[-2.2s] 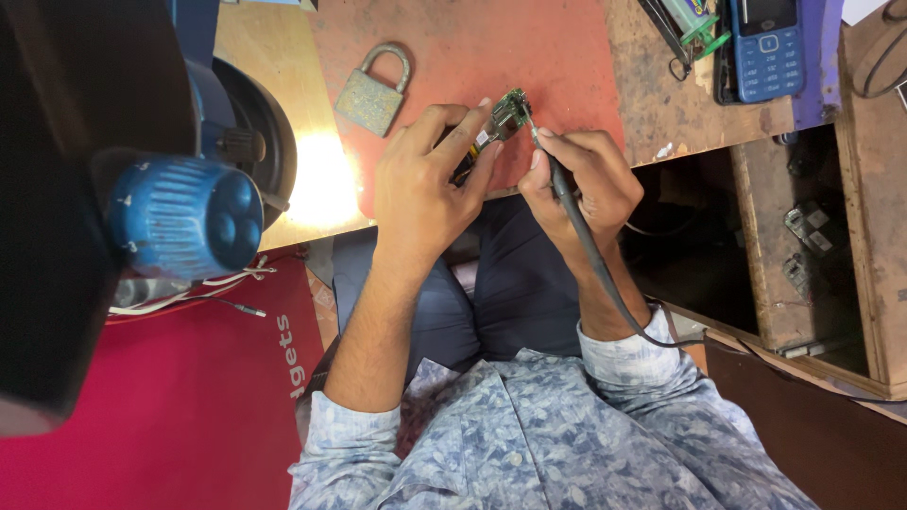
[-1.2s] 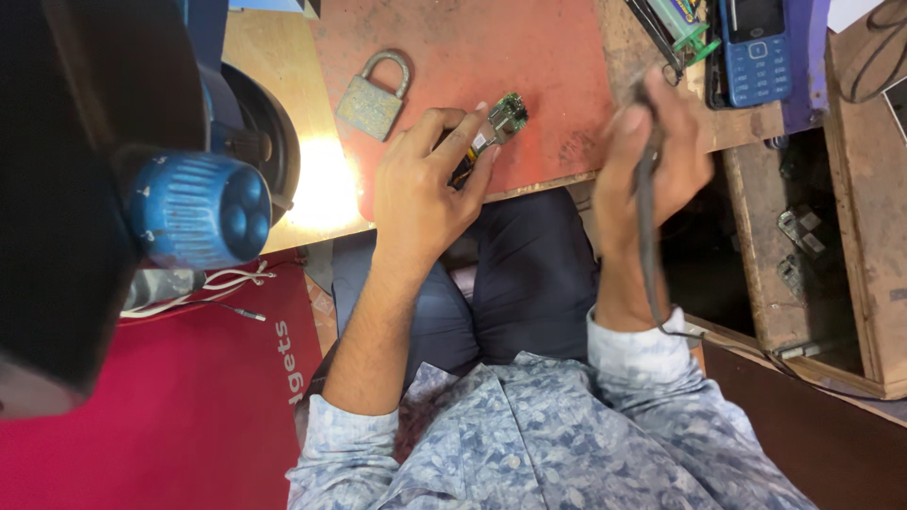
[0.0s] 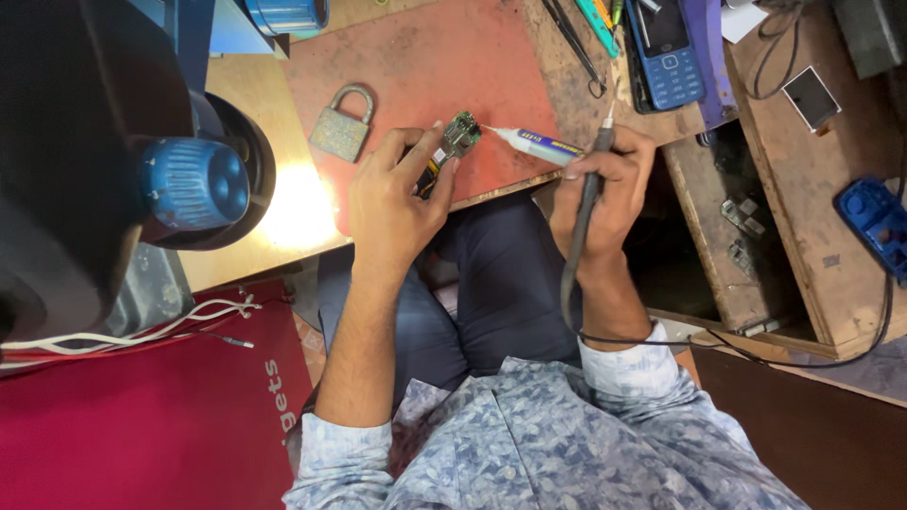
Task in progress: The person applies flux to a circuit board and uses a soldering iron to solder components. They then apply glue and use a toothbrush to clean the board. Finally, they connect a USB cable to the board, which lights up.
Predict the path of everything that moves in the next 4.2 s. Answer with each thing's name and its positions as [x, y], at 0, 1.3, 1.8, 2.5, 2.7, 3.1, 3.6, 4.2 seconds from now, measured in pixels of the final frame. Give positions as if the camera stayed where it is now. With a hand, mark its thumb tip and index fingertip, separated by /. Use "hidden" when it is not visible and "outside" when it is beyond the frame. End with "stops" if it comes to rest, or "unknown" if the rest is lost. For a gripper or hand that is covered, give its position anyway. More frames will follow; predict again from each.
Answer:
corded soldering iron: [594, 177] [559, 180] [648, 119] [526, 195] [515, 189] stops
white flux tube with blue label: [541, 146] [520, 149] [625, 33] [583, 17] stops
right hand: [576, 162]/[583, 158] [542, 173]/[548, 166] [627, 82]/[640, 75] [501, 168]/[512, 159] [494, 168]/[502, 155] stops

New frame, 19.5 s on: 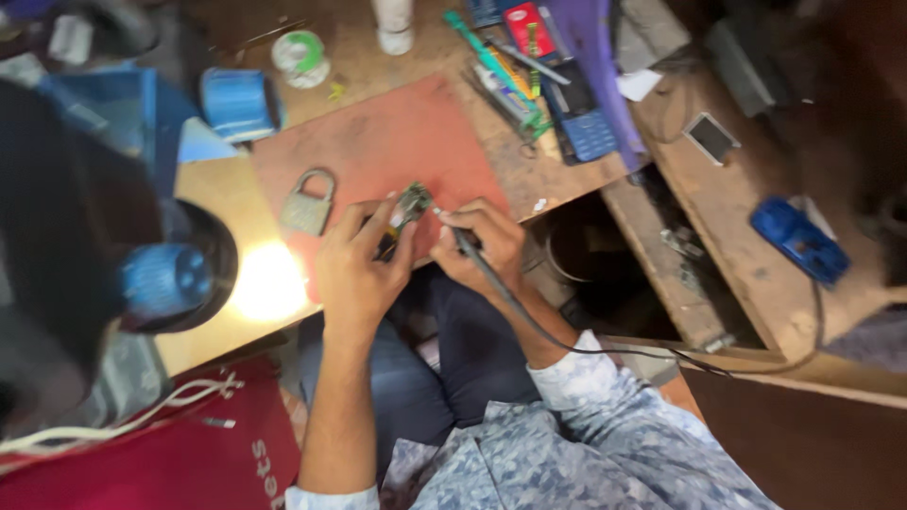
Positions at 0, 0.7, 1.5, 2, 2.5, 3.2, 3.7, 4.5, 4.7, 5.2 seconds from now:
left hand: [410, 225]/[395, 195] [415, 217]/[418, 219] [415, 238]/[402, 203] [407, 241]/[392, 210] [409, 243]/[394, 209] [409, 244]/[396, 211] [409, 245]/[393, 211] [411, 243]/[397, 210] [410, 245]/[395, 212] [418, 238]/[403, 207]
right hand: [445, 227]/[448, 213] [451, 244]/[466, 224] [449, 240]/[452, 231] [441, 239]/[443, 228] [441, 238]/[444, 228] [442, 240]/[445, 230] stops

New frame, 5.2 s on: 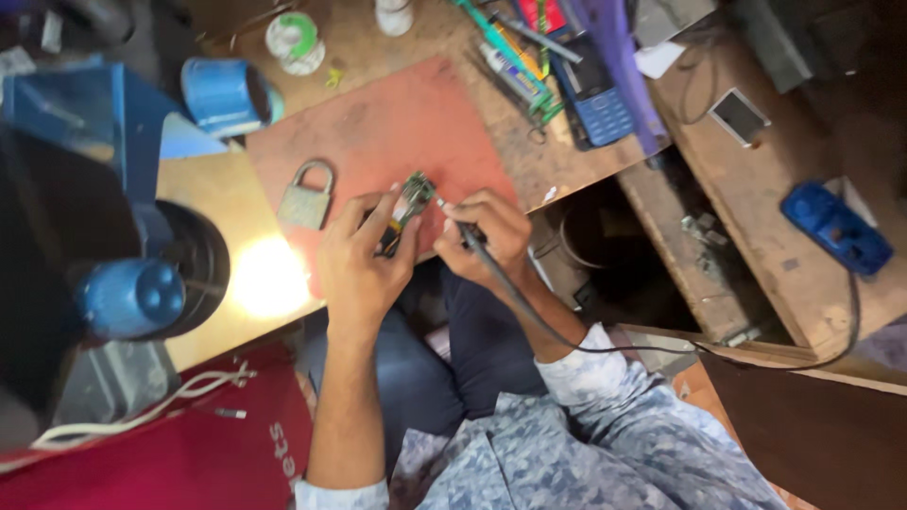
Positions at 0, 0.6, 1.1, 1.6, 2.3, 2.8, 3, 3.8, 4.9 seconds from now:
small green circuit board: [411, 200] [409, 199] [409, 198] [409, 201] [408, 202] [431, 262] [445, 302] [458, 314] [408, 205]
corded soldering iron: [473, 242] [467, 237] [466, 238] [466, 237] [472, 241] [514, 219] [511, 220] [513, 224] [471, 244]
left hand: [415, 219]/[397, 186] [415, 224]/[395, 189] [413, 224]/[394, 190] [412, 225]/[394, 190] [412, 227]/[394, 192] [421, 284]/[400, 254] [443, 329]/[421, 291] [458, 341]/[424, 305] [403, 225]/[394, 204]
right hand: [447, 223]/[450, 208] [445, 220]/[448, 208] [446, 219]/[447, 208] [445, 219]/[445, 206] [450, 221]/[452, 209] [494, 195]/[498, 191] [489, 195]/[493, 191] [489, 198]/[492, 193] [443, 225]/[450, 214]

